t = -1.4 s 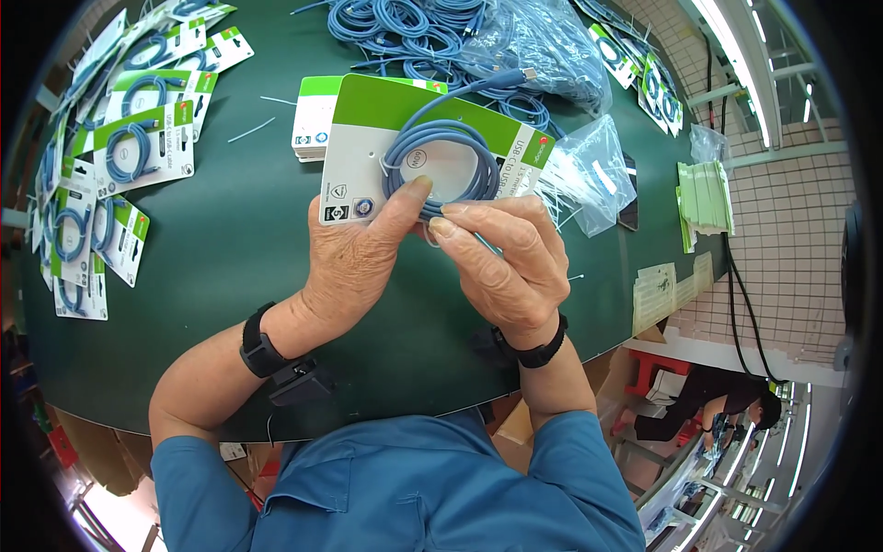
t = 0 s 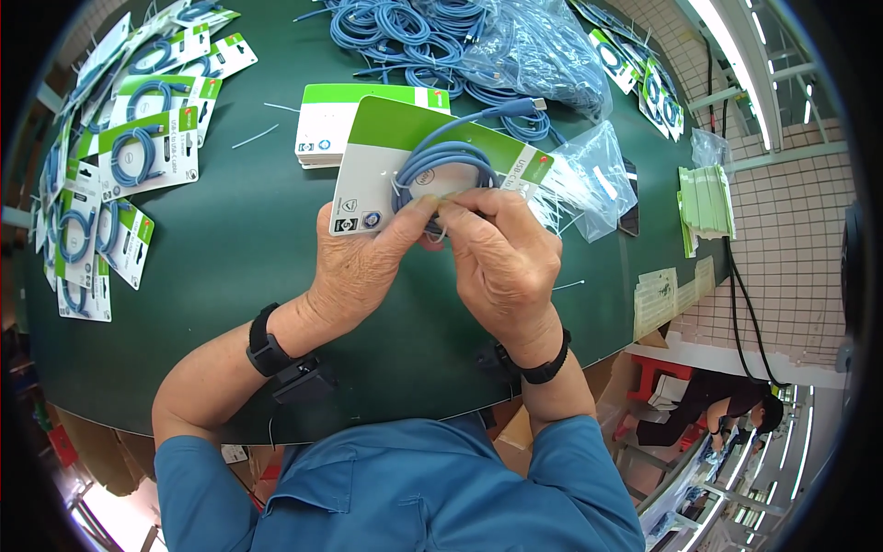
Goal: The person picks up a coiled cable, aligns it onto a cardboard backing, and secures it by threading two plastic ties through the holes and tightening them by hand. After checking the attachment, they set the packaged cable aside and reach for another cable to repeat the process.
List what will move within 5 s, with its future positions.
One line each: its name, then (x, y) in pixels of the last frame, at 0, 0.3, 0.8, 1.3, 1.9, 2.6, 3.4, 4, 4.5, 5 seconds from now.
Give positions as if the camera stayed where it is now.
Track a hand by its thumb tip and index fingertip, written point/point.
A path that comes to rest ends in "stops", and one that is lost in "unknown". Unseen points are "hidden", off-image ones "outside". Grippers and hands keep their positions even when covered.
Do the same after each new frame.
green and white backing card: (439, 166) (437, 168) (455, 182) (464, 208) (468, 210) (473, 208) (441, 236) (424, 237) (410, 200) (410, 223)
coiled blue cable: (446, 177) (441, 178) (447, 187) (460, 217) (473, 231) (479, 229) (429, 246) (402, 243) (385, 201) (386, 229)
white plastic zip tie: (437, 230) (431, 232) (433, 239) (438, 263) (451, 273) (459, 268) hidden hidden hidden hidden
left hand: (428, 202)/(427, 185) (427, 201)/(426, 183) (430, 196)/(421, 150) (440, 225)/(434, 176) (450, 242)/(451, 198) (459, 244)/(462, 210) (416, 257)/(421, 223) (404, 249)/(402, 217) (383, 221)/(369, 185) (359, 216)/(374, 126)
right hand: (450, 217)/(448, 207) (450, 223)/(446, 213) (529, 179)/(508, 161) (495, 249)/(477, 217) (483, 249)/(474, 217) (539, 195)/(475, 187) (451, 202)/(453, 205) (458, 212)/(466, 222) (466, 203)/(466, 186) (448, 217)/(449, 197)

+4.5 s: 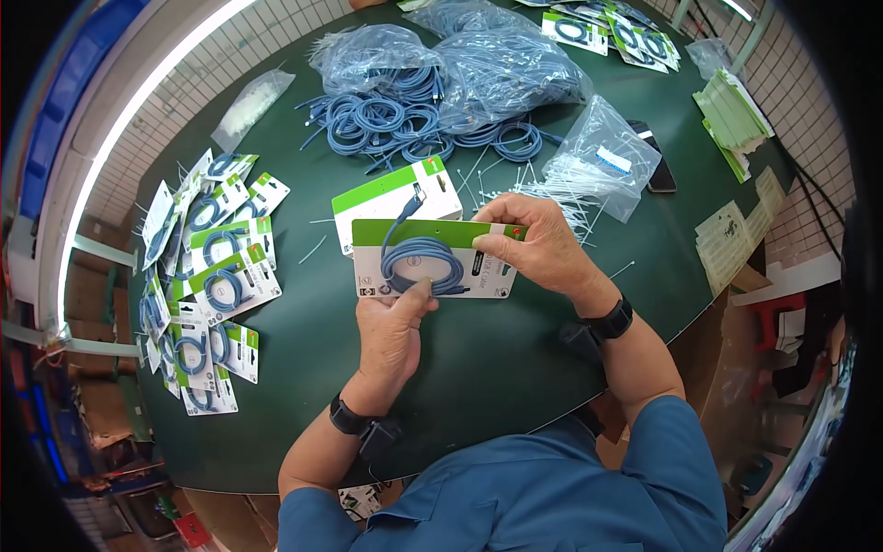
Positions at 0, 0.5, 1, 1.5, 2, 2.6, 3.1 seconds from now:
green and white backing card: (436, 258) (440, 277) (443, 277) (432, 270) (434, 269) (439, 263) (441, 263)
coiled blue cable: (421, 265) (423, 288) (435, 283) (431, 284) (435, 284) (443, 280) (444, 281)
left hand: (423, 282)/(406, 258) (404, 284)/(377, 220) (412, 284)/(422, 236) (412, 289)/(418, 254) (415, 292)/(409, 277) (417, 282)/(420, 270) (421, 283)/(423, 271)
right hand: (478, 243)/(475, 229) (469, 261)/(465, 244) (448, 292)/(441, 258) (453, 272)/(459, 261) (457, 273)/(461, 262) (465, 265)/(461, 255) (466, 267)/(467, 259)

